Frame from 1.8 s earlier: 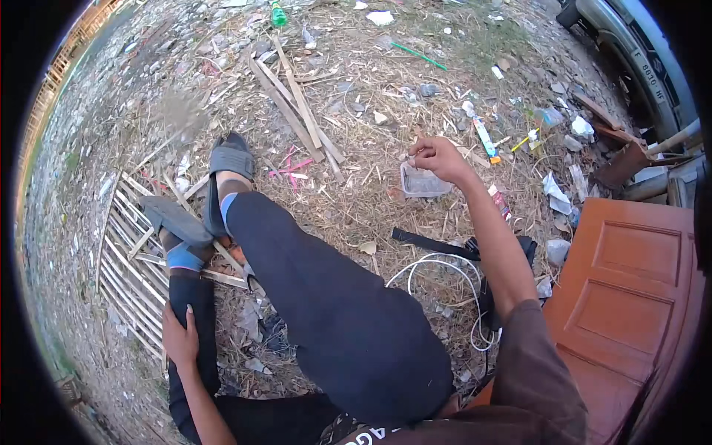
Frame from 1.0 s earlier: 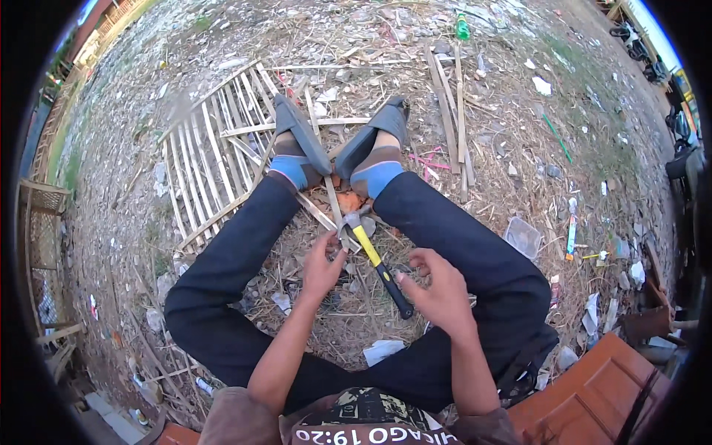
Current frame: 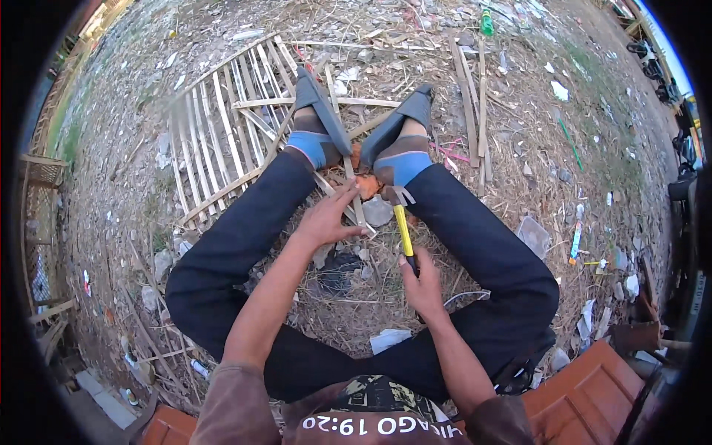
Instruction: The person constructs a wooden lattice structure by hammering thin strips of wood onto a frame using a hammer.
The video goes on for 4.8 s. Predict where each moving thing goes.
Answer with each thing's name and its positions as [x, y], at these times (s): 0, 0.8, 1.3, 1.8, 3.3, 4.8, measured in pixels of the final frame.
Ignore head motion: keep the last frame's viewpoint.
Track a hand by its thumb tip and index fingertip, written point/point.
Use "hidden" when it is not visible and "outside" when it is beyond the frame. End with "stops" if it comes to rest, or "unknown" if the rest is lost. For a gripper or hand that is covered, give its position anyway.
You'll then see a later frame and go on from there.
yellow-handled claw hammer: [406, 241] [395, 250] [391, 254] [388, 248] [376, 261] [385, 262]
left hand: [364, 234]/[355, 187] [365, 245]/[354, 195] [356, 228]/[358, 193] [359, 208]/[358, 190] stops
right hand: [404, 263]/[409, 255] [404, 279]/[412, 256] [402, 280]/[408, 265] [400, 280]/[407, 261] [395, 289]/[401, 268] [395, 287]/[404, 264]

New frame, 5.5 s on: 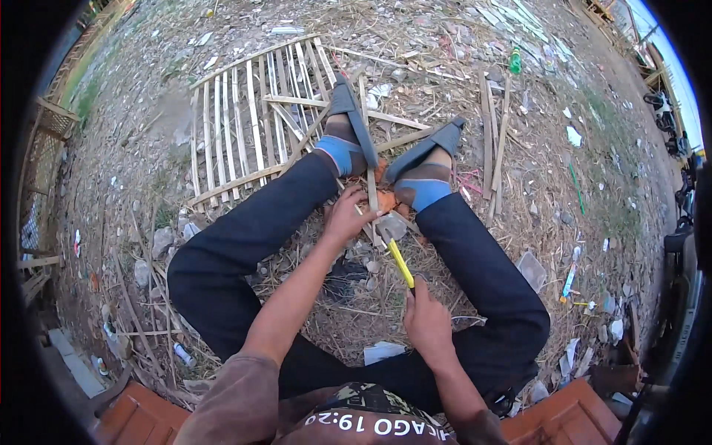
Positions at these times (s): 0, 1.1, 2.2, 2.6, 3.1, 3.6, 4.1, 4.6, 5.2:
yellow-handled claw hammer: [402, 265] [402, 257] [401, 240] [399, 241] [415, 221] [411, 223] [432, 225] [435, 228] [431, 254]
left hand: [380, 213]/[368, 195] [376, 215]/[365, 195] [376, 213]/[362, 197] [374, 214]/[365, 197] [376, 213]/[368, 193] [375, 213]/[367, 196] [378, 214]/[368, 195] [371, 213]/[362, 198] [359, 204]/[347, 203]
right hand: [409, 297]/[417, 280] [413, 293]/[421, 269] [410, 280]/[419, 251] [418, 279]/[424, 257] [420, 270]/[427, 249] [414, 268]/[424, 262] [420, 268]/[429, 259] [437, 264]/[444, 262] [430, 284]/[433, 285]

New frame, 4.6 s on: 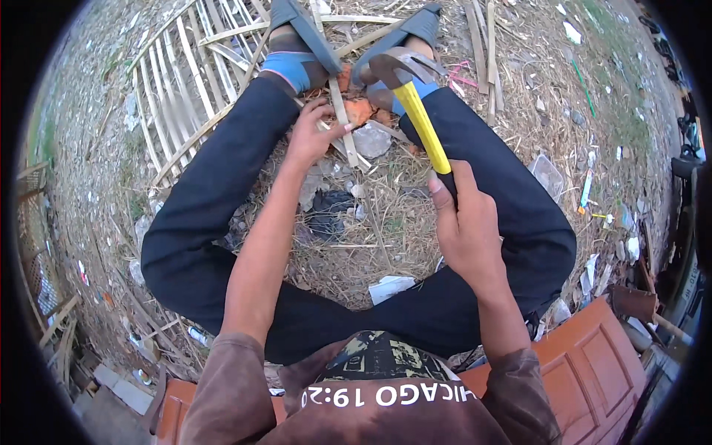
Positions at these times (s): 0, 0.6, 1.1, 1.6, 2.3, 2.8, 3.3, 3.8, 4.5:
yellow-handled claw hammer: [426, 133] [428, 167] [414, 169] [409, 170] [410, 172] [364, 142] [357, 136] [358, 135] [362, 130]
left hand: [349, 129]/[335, 115] [333, 122]/[318, 124] [334, 118]/[326, 126] [336, 117]/[320, 126] [338, 119]/[326, 122] [337, 115]/[325, 122] [332, 120]/[329, 125] [337, 121]/[330, 125] [341, 122]/[328, 120]
right hand: [435, 182]/[445, 177] [432, 205]/[436, 205] [419, 211]/[425, 208] [411, 216]/[421, 205] [409, 217]/[420, 204] [358, 187]/[377, 168] [356, 172]/[368, 159] stops

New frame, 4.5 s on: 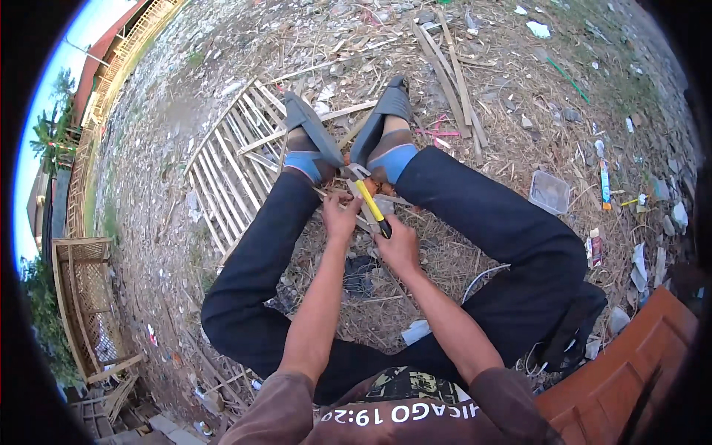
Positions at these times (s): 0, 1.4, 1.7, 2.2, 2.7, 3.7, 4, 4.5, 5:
thin wooden strip: [352, 187] [345, 180] [345, 180] [344, 180] [346, 177] [348, 183] [343, 175] [337, 171] [337, 171]

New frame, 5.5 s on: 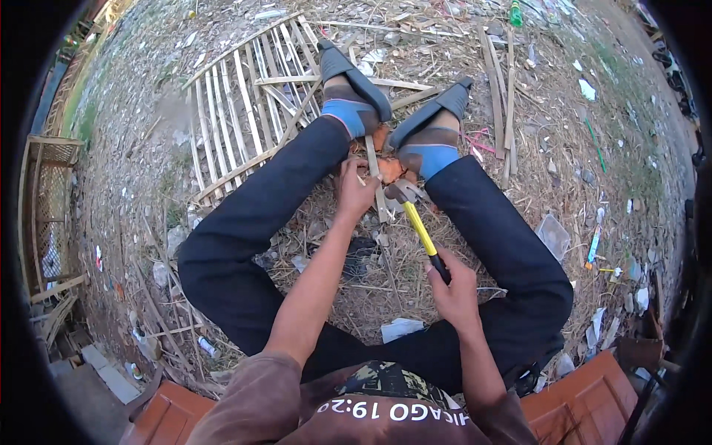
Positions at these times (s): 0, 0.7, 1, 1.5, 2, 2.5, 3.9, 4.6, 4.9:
yellow-handled claw hammer: [422, 231] [414, 236] [416, 231] [418, 225] [436, 216] [422, 239] [419, 230] [424, 218] [420, 236]
left hand: [377, 177]/[364, 164] [385, 186]/[366, 159] [385, 186]/[366, 160] [383, 185]/[355, 153] [387, 186]/[364, 150] stops
right hand: [430, 268]/[434, 251] [426, 267]/[430, 251] [428, 264]/[433, 244] [432, 259]/[438, 237] [434, 259]/[442, 233] [426, 265]/[432, 245] [433, 261]/[437, 243] [431, 251]/[439, 245] [427, 265]/[435, 263]

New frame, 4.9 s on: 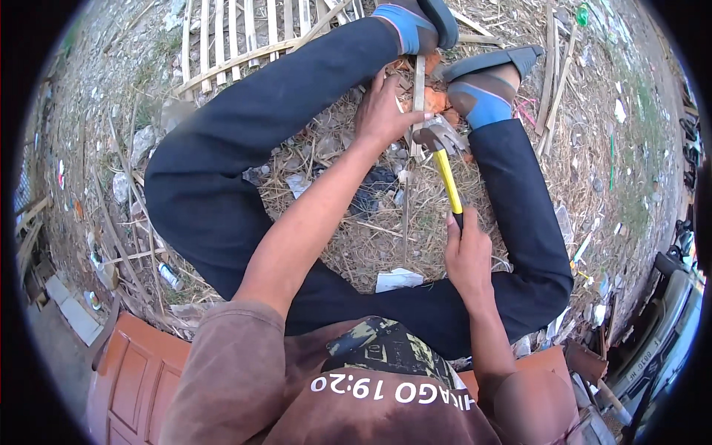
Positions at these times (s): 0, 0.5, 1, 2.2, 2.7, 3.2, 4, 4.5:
yellow-handled claw hammer: [451, 186] [455, 189] [465, 176] [442, 180] [423, 187] [437, 189] [434, 194] [459, 194]
left hand: [426, 119]/[396, 78] [423, 118]/[397, 78] [415, 108]/[398, 95] [406, 111]/[386, 77] [408, 114]/[396, 84] stops
right hand: [451, 221]/[460, 220] [450, 221]/[456, 220] [454, 206]/[456, 211] [438, 215]/[441, 213] [414, 222]/[415, 219] [423, 220]/[426, 219] [418, 224]/[421, 220] [440, 223]/[447, 215]

